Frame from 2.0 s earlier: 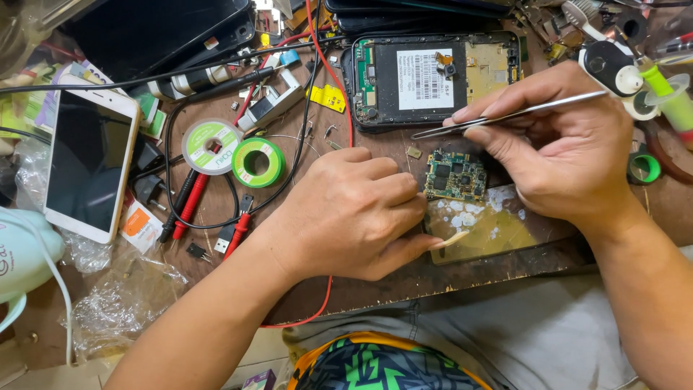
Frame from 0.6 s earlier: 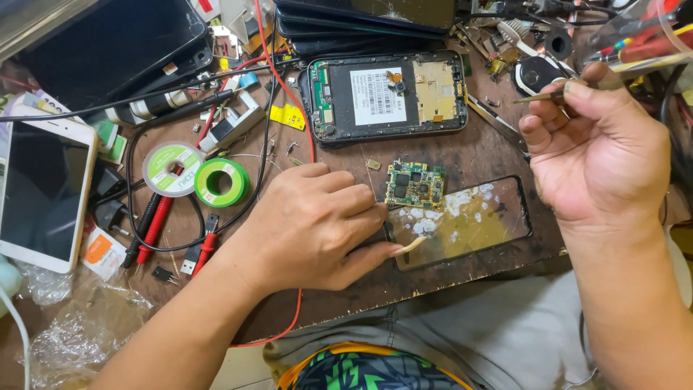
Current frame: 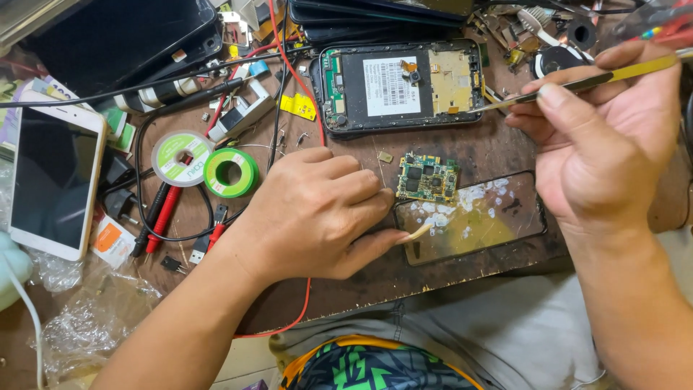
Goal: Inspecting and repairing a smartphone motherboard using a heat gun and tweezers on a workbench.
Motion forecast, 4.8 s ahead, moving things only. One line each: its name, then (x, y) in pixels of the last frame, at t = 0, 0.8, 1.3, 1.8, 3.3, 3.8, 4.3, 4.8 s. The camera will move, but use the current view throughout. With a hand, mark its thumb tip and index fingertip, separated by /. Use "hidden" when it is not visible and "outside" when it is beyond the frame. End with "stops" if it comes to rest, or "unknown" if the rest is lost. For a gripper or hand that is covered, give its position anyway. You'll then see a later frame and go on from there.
metal tweezers: (579, 85) (471, 127) (520, 126) (599, 145) (538, 152) (554, 156) (550, 164) (567, 117)
left hand: (413, 232)/(365, 216) (416, 231)/(358, 218) (414, 231)/(364, 214) (417, 217)/(391, 191) (417, 225)/(390, 202) (415, 225)/(387, 204) (414, 225)/(385, 203) (415, 225)/(379, 207)
right hand: (552, 91)/(607, 62) (432, 135)/(480, 112) (471, 128)/(491, 118) (543, 152)/(598, 135) (498, 165)/(541, 139) (504, 165)/(552, 146) (503, 170)/(545, 157) (540, 130)/(593, 94)

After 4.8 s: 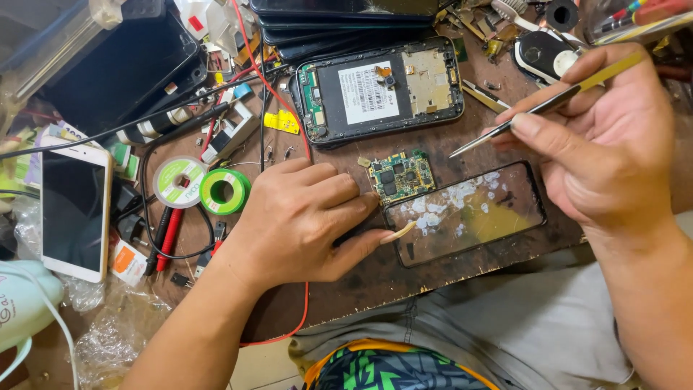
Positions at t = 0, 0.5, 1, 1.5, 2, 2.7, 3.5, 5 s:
metal tweezers: (548, 105) (556, 89) (563, 93) (544, 128) (530, 147) (532, 148) (530, 146) (527, 145)
left hand: (395, 228)/(361, 213) (394, 232)/(356, 215) (388, 219)/(359, 204) (395, 227)/(346, 199) (394, 221)/(342, 214) stops
right hand: (521, 121)/(572, 78) (564, 91)/(572, 65) (545, 103)/(591, 63) (493, 145)/(519, 119) (481, 159)/(516, 146) (482, 157)/(510, 147) (484, 149)/(530, 148) (486, 153)/(526, 138)

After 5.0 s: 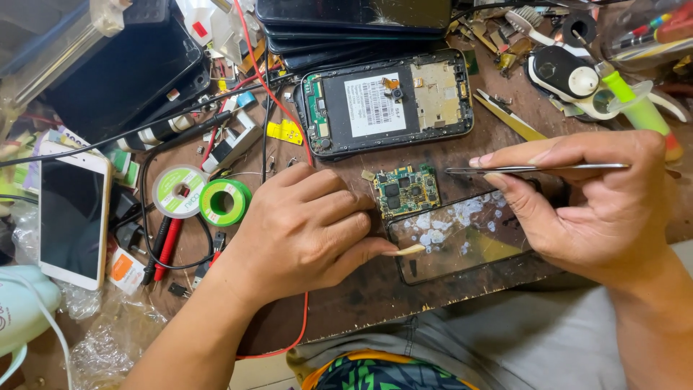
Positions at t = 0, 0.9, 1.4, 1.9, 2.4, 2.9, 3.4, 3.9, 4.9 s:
metal tweezers: (538, 169) (536, 167) (539, 161) (564, 162) (529, 172) (534, 178) (532, 179) (542, 165) (530, 148)
right hand: (495, 174)/(538, 162) (492, 171)/(534, 160) (492, 167)/(543, 155) (509, 169)/(562, 153) (483, 185)/(536, 149) (482, 191)/(541, 159) (483, 191)/(536, 167) (496, 179)/(555, 145) (501, 162)/(565, 121)

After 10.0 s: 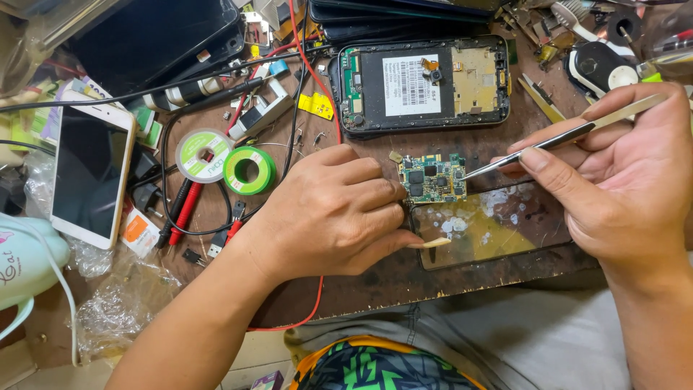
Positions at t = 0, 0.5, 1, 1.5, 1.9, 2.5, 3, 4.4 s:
metal tweezers: (564, 138) (560, 136) (561, 136) (591, 144) (625, 191) (403, 317) (604, 157) (572, 161)
small green phone motherboard: (433, 179) (433, 178) (434, 178) (451, 182) (492, 191) (433, 216) (439, 204) (438, 188)
right hand: (531, 148)/(599, 116) (532, 146)/(595, 117) (533, 146)/(595, 117) (568, 148)/(628, 102) (615, 181)/(618, 171) (392, 318)/(389, 307) (560, 161)/(607, 138) (537, 171)/(585, 146)

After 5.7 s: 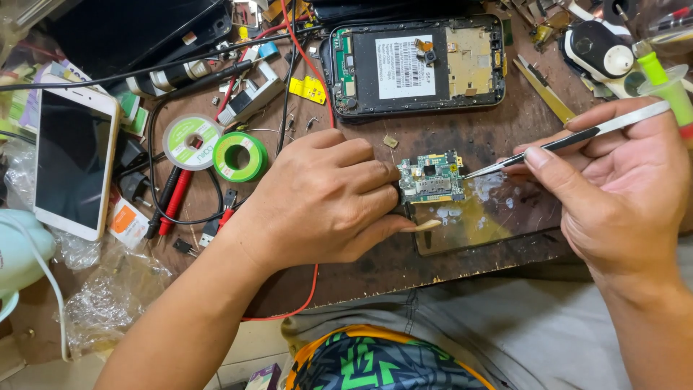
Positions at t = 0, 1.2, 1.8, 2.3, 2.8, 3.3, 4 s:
metal tweezers: (566, 141) (555, 142) (557, 139) (556, 140) (559, 142) (599, 149) (402, 221)
left hand: (423, 219)/(362, 213) (422, 221)/(358, 214) (422, 219)/(360, 210) (422, 217)/(360, 208) (422, 218)/(360, 210) (430, 200)/(395, 182) (432, 214)/(457, 197)
right hand: (532, 149)/(579, 124) (520, 151)/(567, 126) (516, 150)/(570, 124) (515, 150)/(568, 126) (515, 150)/(570, 125) (545, 150)/(587, 125) (466, 210)/(449, 188)

